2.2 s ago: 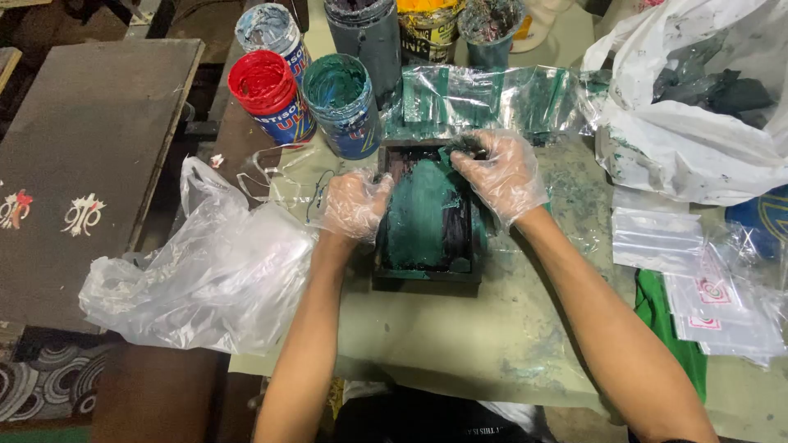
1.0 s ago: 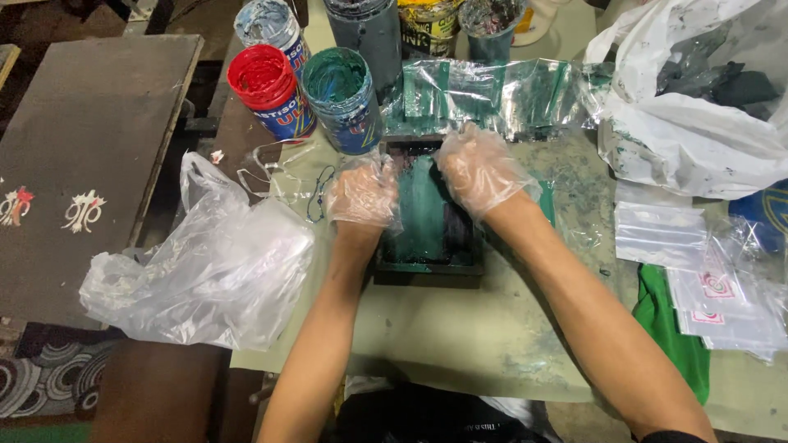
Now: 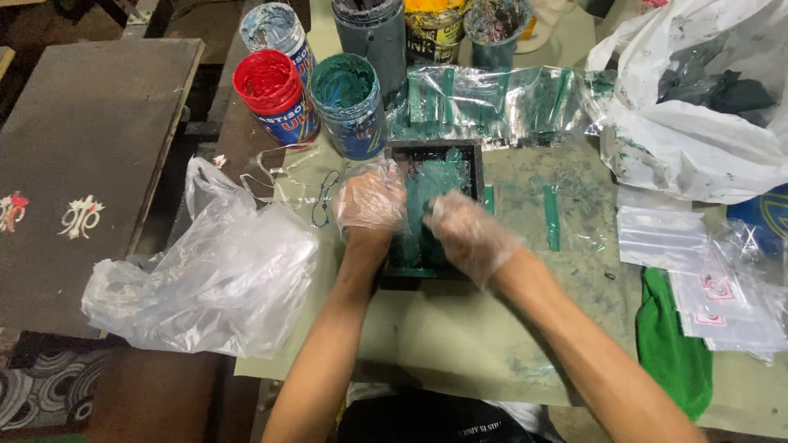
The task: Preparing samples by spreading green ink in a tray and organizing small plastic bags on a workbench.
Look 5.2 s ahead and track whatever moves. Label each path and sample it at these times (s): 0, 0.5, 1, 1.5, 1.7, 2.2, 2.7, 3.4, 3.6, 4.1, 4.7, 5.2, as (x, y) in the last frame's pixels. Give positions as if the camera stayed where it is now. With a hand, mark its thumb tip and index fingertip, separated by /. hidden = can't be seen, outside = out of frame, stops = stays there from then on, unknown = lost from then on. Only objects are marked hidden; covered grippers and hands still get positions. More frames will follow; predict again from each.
black rectangular tray-like screen frame with green ink: (432, 213) (431, 213) (431, 212) (434, 214) (434, 214) (430, 214) (434, 213) (425, 204) (420, 209) (353, 142) (426, 216) (404, 216)
small green-stained squeegee: (432, 212) (433, 183) (435, 203) (436, 185) (428, 162) (429, 219) (527, 125) (515, 150) (521, 144) (514, 137) (537, 131) (471, 165)
left hand: (392, 167)/(385, 197) (391, 168)/(382, 195) (387, 183)/(383, 183) (392, 166)/(384, 190) (389, 170)/(382, 192) (389, 168)/(384, 193) (394, 164)/(384, 188) (382, 168)/(375, 166) (376, 161)/(372, 152) (292, 106)/(284, 87) (381, 163)/(374, 148) (359, 171)/(351, 170)
right hand: (438, 229)/(433, 229) (440, 209)/(431, 209) (438, 219)/(432, 218) (431, 192)/(440, 212) (429, 155)/(439, 174) (431, 231)/(433, 239) (493, 130)/(505, 120) (518, 152)/(510, 157) (518, 141)/(512, 137) (509, 141)/(500, 143) (529, 132)/(518, 127) (461, 167)/(460, 163)

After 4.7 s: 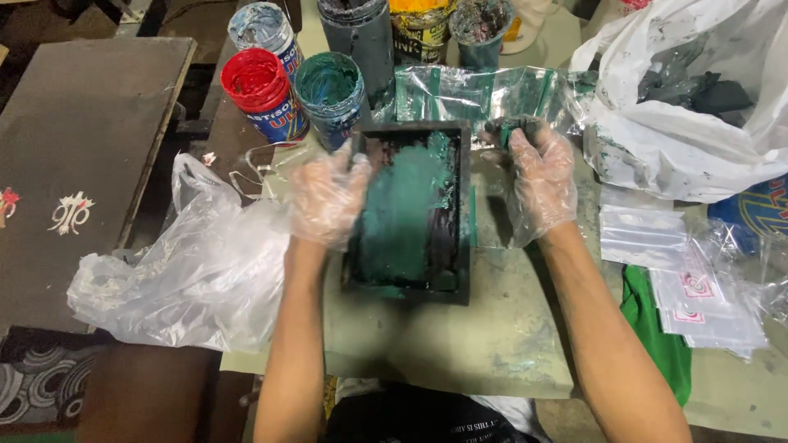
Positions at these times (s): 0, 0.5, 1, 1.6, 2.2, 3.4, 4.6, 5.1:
black rectangular tray-like screen frame with green ink: (409, 213) (390, 214) (429, 192) (402, 213) (383, 216) (389, 217) (392, 216) (410, 206)
small green-stained squeegee: (515, 130) (454, 164) (499, 137) (457, 164) (434, 169) (449, 160) (593, 223) (584, 223)
clear plastic strip with green stripes: (485, 218) (485, 218) (485, 218) (485, 218) (485, 218) (485, 218) (485, 218) (463, 210)
left hand: (363, 160)/(358, 146) (345, 169)/(337, 168) (312, 176)/(325, 176) (355, 169)/(349, 179) (336, 176)/(332, 193) (347, 171)/(342, 173) (349, 173)/(341, 184) (368, 161)/(358, 173)
right hand: (507, 131)/(497, 127) (443, 165)/(443, 162) (496, 135)/(488, 138) (452, 172)/(453, 167) (436, 175)/(441, 174) (443, 162)/(437, 166) (576, 225)/(602, 230) (579, 237)/(604, 238)

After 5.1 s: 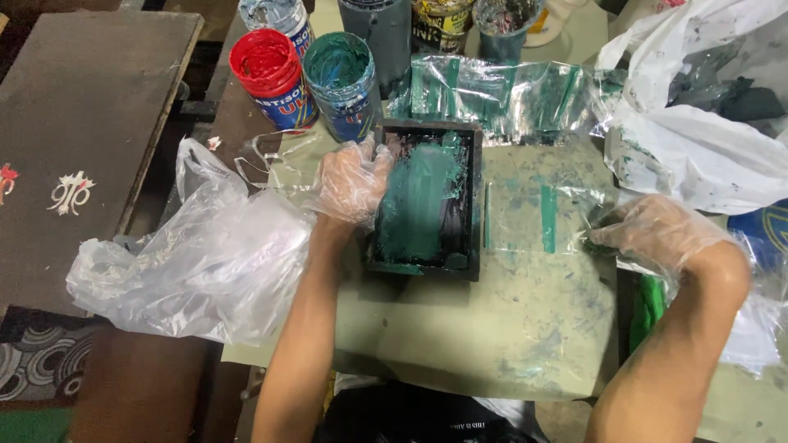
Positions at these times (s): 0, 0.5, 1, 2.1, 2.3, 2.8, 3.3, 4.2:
black rectangular tray-like screen frame with green ink: (425, 199) (423, 205) (448, 188) (419, 207) (412, 207) stops
small green-stained squeegee: (606, 225) (662, 218) (505, 123) (474, 141) (468, 141) (464, 144) (457, 147) (415, 160)
clear plastic strip with green stripes: (507, 218) (528, 223) stops
left hand: (384, 151)/(373, 163) (382, 163)/(370, 167) (399, 139)/(396, 141) (373, 159)/(369, 165) (373, 162)/(367, 169) (370, 165)/(367, 177) stops
right hand: (599, 239)/(627, 243) (678, 229)/(636, 230) (498, 122)/(498, 117) (475, 141)/(483, 140) (476, 141)/(480, 142) (464, 142)/(470, 141) (455, 148)/(460, 142) (421, 166)/(433, 179)

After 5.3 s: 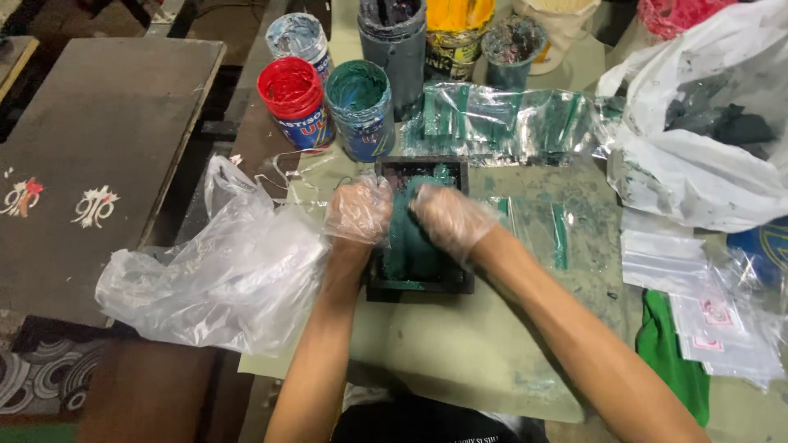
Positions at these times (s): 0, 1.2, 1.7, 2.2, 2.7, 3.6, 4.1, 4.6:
black rectangular tray-like screen frame with green ink: (420, 228) (421, 228) (420, 226) (421, 227) (422, 227) (404, 206) (484, 216) (512, 340)
small green-stained squeegee: (417, 199) (419, 194) (420, 200) (470, 203) (451, 201) (541, 178) (561, 179) (584, 179)
clear plastic strip with green stripes: (523, 231) (523, 231) (523, 231) (523, 231) (523, 231) (488, 229) (494, 229) (498, 228)
left hand: (386, 181)/(380, 194) (383, 184)/(375, 199) (383, 183)/(376, 198) (379, 182)/(375, 190) (384, 179)/(374, 187) (360, 163)/(350, 171) (467, 148)/(456, 153) (516, 274)/(508, 288)
right hand: (421, 217)/(423, 218) (429, 215)/(422, 207) (422, 210)/(426, 211) (470, 213)/(470, 204) (446, 226)/(445, 218) (529, 208)/(530, 179) (536, 202)/(537, 190) (572, 181)/(580, 180)

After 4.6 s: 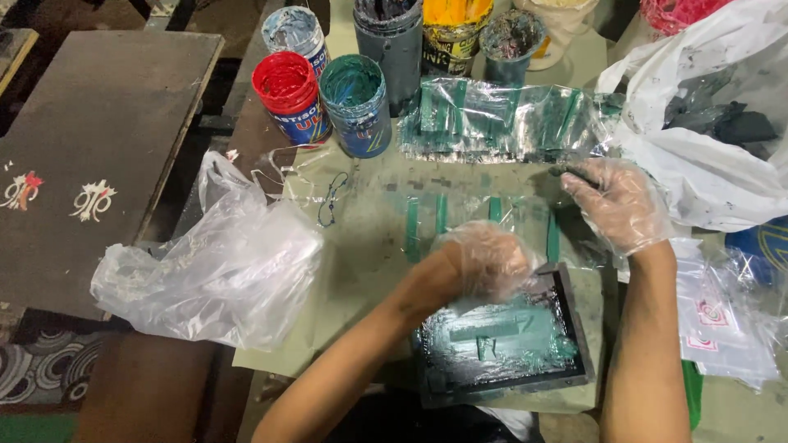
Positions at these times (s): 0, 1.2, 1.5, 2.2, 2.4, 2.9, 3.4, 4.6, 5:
small green-stained squeegee: (576, 176) (553, 186) (550, 130) (592, 93) (584, 93) (584, 74) (531, 44) hidden hidden
clear plastic strip with green stripes: (490, 225) (490, 222) (489, 157) (521, 116) (514, 118) (511, 115) stops
blue jar of green ink: (357, 106) (357, 106) (357, 106) (357, 106) (357, 106) (357, 106) (357, 106) (357, 106) (343, 99)
left hand: (507, 271)/(498, 285) (434, 189)/(433, 186) (435, 120)/(463, 96) (433, 82)/(453, 76) (444, 82)/(450, 72) (435, 69)/(448, 66) (342, 71)/(287, 66) (350, 108)/(276, 88) (359, 112)/(296, 85)
right hand: (564, 177)/(573, 176) (550, 196)/(560, 202) (538, 165)/(538, 121) (590, 107)/(621, 107) (584, 107)/(597, 116) (566, 95)/(615, 99) (541, 16)/(525, 38) (363, 140)/(386, 93) (359, 134)/(380, 110)

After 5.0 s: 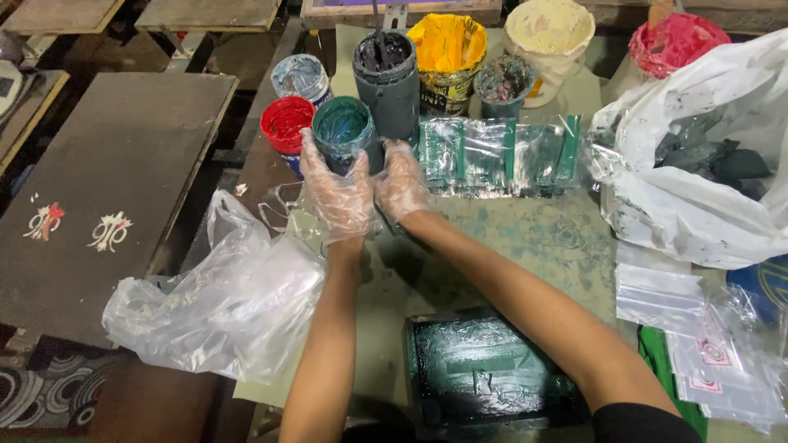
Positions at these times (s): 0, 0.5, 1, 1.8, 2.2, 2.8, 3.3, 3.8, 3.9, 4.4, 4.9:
small green-stained squeegee: hidden hidden (451, 139) (517, 164) (554, 169) (755, 246) (716, 288) (719, 284) (715, 281) (719, 260) (743, 276)
left hand: (362, 152)/(303, 128) (359, 153)/(300, 130) (379, 148)/(367, 175) (499, 263)/(481, 271) (510, 143)/(500, 171) (689, 234)/(663, 244) (643, 257)/(629, 262) (651, 264)/(635, 265) (656, 267)/(638, 263) (651, 263)/(651, 253) (655, 272)/(636, 268)
right hand: (363, 170)/(384, 147) (361, 171)/(379, 159) (446, 128)/(441, 139) (509, 165)/(511, 169) (576, 157)/(563, 172) outside/(758, 250) (756, 266)/(735, 269) (762, 259)/(737, 260) (756, 266)/(737, 260) (750, 260)/(733, 263) (780, 274)/(755, 271)

